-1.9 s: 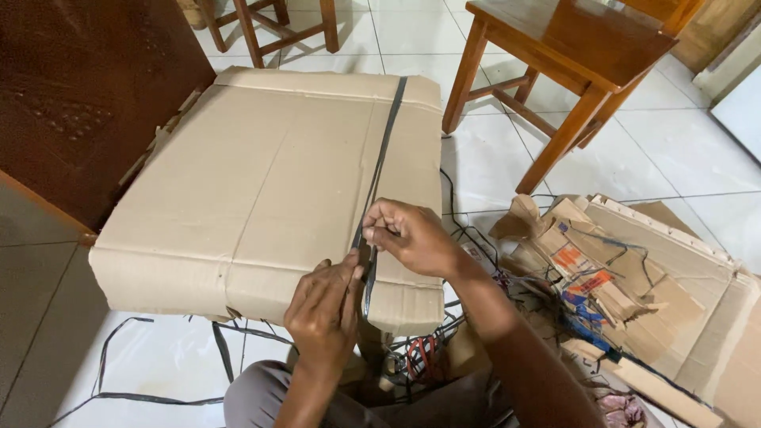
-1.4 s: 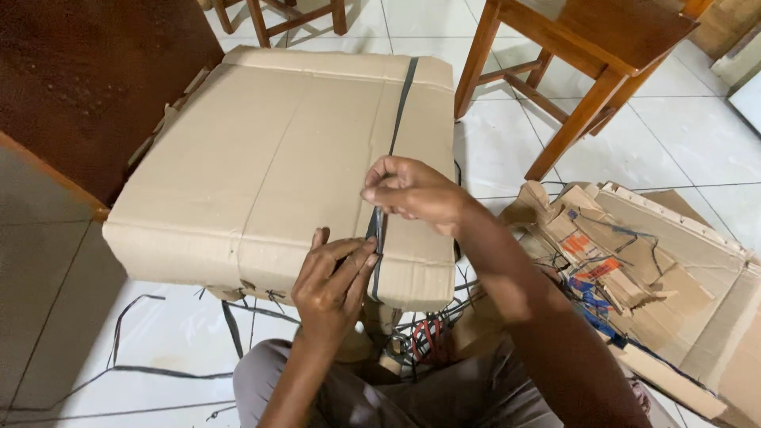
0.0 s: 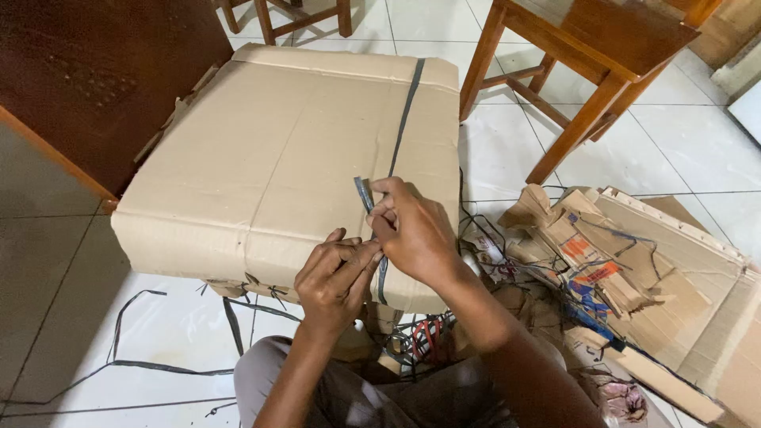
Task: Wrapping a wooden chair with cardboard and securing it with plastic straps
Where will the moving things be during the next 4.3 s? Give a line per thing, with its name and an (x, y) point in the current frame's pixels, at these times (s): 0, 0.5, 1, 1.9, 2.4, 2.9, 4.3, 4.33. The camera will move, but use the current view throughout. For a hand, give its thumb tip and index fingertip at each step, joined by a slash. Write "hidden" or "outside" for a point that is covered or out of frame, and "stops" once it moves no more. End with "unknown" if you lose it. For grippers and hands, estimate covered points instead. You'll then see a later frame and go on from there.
left hand: (377, 249)/(378, 245) (375, 248)/(376, 245) (372, 252)/(373, 246) (364, 246)/(359, 212) (366, 237)/(366, 236) (368, 245)/(361, 263) (384, 253)/(383, 266) (383, 252)/(383, 266)
right hand: (373, 222)/(373, 194) (373, 217)/(373, 208) (371, 200)/(368, 193) (367, 193)/(360, 188) (367, 190)/(362, 187) (373, 178)/(366, 173) (371, 198)/(368, 191) (372, 204)/(366, 197)

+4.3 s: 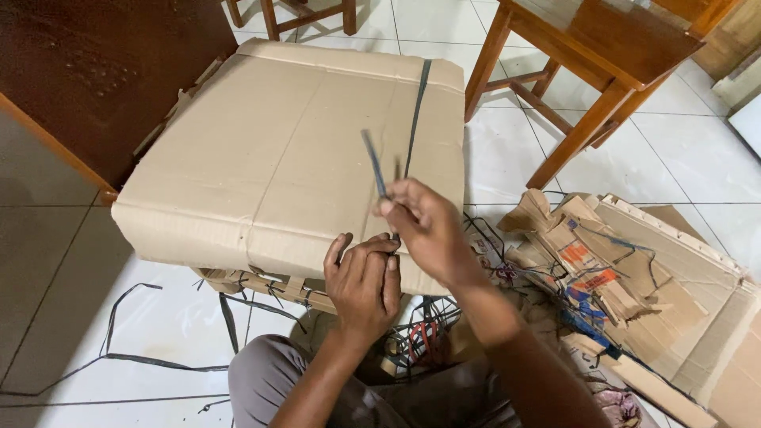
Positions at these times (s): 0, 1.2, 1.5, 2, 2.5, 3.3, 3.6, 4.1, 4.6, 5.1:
black plastic tie strap: (408, 166) (401, 191) (400, 187) (401, 183) (396, 183) (389, 197) (409, 202) (412, 201) (419, 196) (409, 194)
left hand: (394, 254)/(393, 267) (388, 250)/(388, 267) (390, 253)/(389, 271) (383, 245)/(390, 235) (396, 272)/(399, 271) (392, 266)/(392, 273) (393, 257)/(390, 265) (394, 254)/(400, 244) (409, 263)/(418, 257) (407, 258)/(405, 260)
right hand: (384, 204)/(378, 196) (398, 208)/(413, 207) (388, 214)/(404, 226) (395, 209)/(392, 210) (397, 203)/(387, 212) (381, 224)/(376, 232) (404, 239)/(397, 246) (402, 269)/(402, 264) (404, 281)/(406, 271) (404, 286)/(409, 281)

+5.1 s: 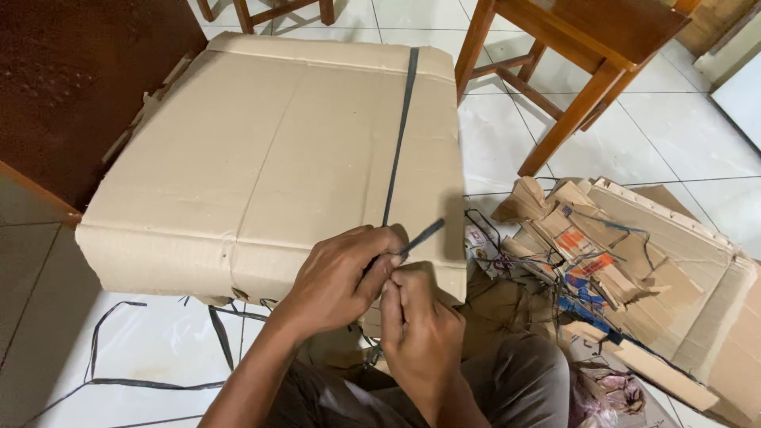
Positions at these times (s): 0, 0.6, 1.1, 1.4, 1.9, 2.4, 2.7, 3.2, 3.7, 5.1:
left hand: (392, 259)/(389, 262) (397, 254)/(394, 254) (396, 260)/(391, 254) (375, 252)/(373, 244) (374, 287)/(372, 282) (362, 281)/(349, 301) (376, 232)/(372, 242) (375, 218)/(373, 218) (395, 233)/(386, 257) (394, 215)/(385, 241)
right hand: (391, 288)/(395, 283) (390, 289)/(391, 279) (389, 286)/(388, 280) (389, 286)/(387, 285) (389, 283)/(389, 284) (388, 281)/(389, 283) (388, 288)/(391, 289) (392, 306)/(392, 303) (389, 314)/(384, 304) (393, 317)/(386, 312)

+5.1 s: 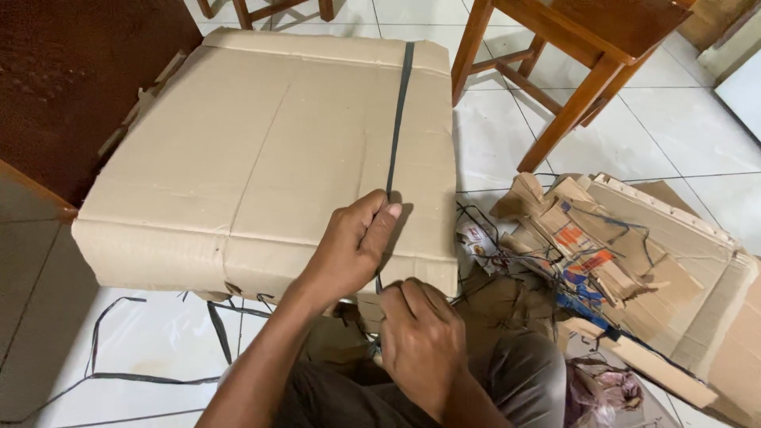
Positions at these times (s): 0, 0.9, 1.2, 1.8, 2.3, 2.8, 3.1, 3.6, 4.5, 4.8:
black plastic tie strap: (390, 184) (382, 196) (384, 197) (385, 199) (388, 198) (391, 200) (393, 196) (392, 199) stops
left hand: (394, 212)/(386, 237) (365, 209)/(358, 240) (364, 238)/(365, 245) (376, 272)/(376, 276) (378, 269)/(382, 271) (382, 271)/(385, 272) (382, 273)/(387, 272) (382, 271)/(387, 270) (370, 304)/(369, 302) (364, 297)/(362, 290)
right hand: (393, 313)/(387, 308) (377, 323)/(377, 315) (376, 320)/(376, 311) (376, 319)/(378, 316) (397, 333)/(384, 307) (401, 335)/(387, 324) (417, 329)/(401, 306) (411, 333)/(395, 303) (403, 302)/(381, 285) (394, 302)/(381, 298)

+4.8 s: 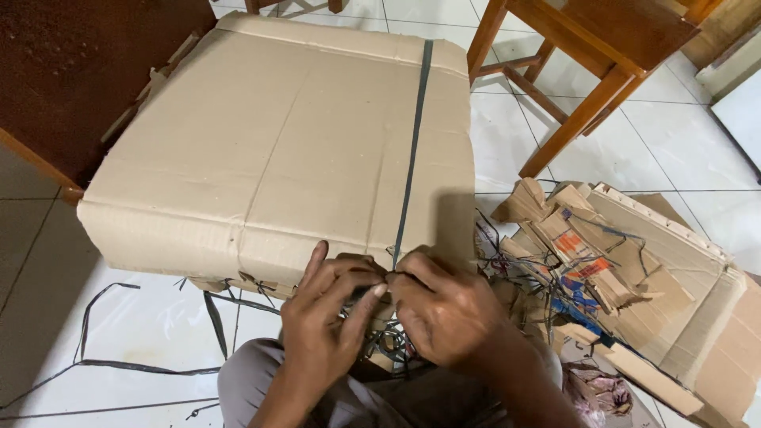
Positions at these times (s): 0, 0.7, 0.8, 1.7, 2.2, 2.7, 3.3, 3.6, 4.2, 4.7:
right hand: (409, 298)/(397, 294) (396, 291)/(393, 285) (395, 291)/(393, 284) (400, 292)/(402, 290) (403, 291)/(402, 282) (404, 295)/(396, 282) (397, 290)/(392, 276) (395, 289)/(389, 282) (390, 294)/(386, 292) (388, 292)/(388, 294)

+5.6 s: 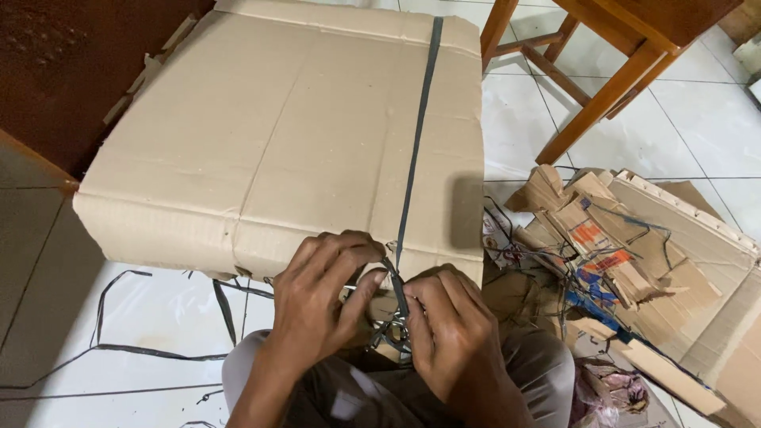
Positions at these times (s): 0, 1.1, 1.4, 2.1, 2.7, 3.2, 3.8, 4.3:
loose tangled black plastic strap: hidden hidden hidden (500, 225) (500, 225) (500, 225) (466, 281) (475, 259)
left hand: (379, 269)/(378, 256) (380, 261)/(379, 245) (378, 264)/(376, 242) (350, 285)/(347, 276) (344, 278)/(341, 258) (380, 315)/(370, 306) (447, 315)/(445, 313) (465, 290)/(464, 285)
right hand: (411, 307)/(408, 300) (391, 309)/(402, 318) (390, 309)/(399, 316) (432, 296)/(440, 297) (431, 290)/(442, 255) (423, 299)/(428, 272) (474, 312)/(465, 304) (484, 281)/(477, 281)

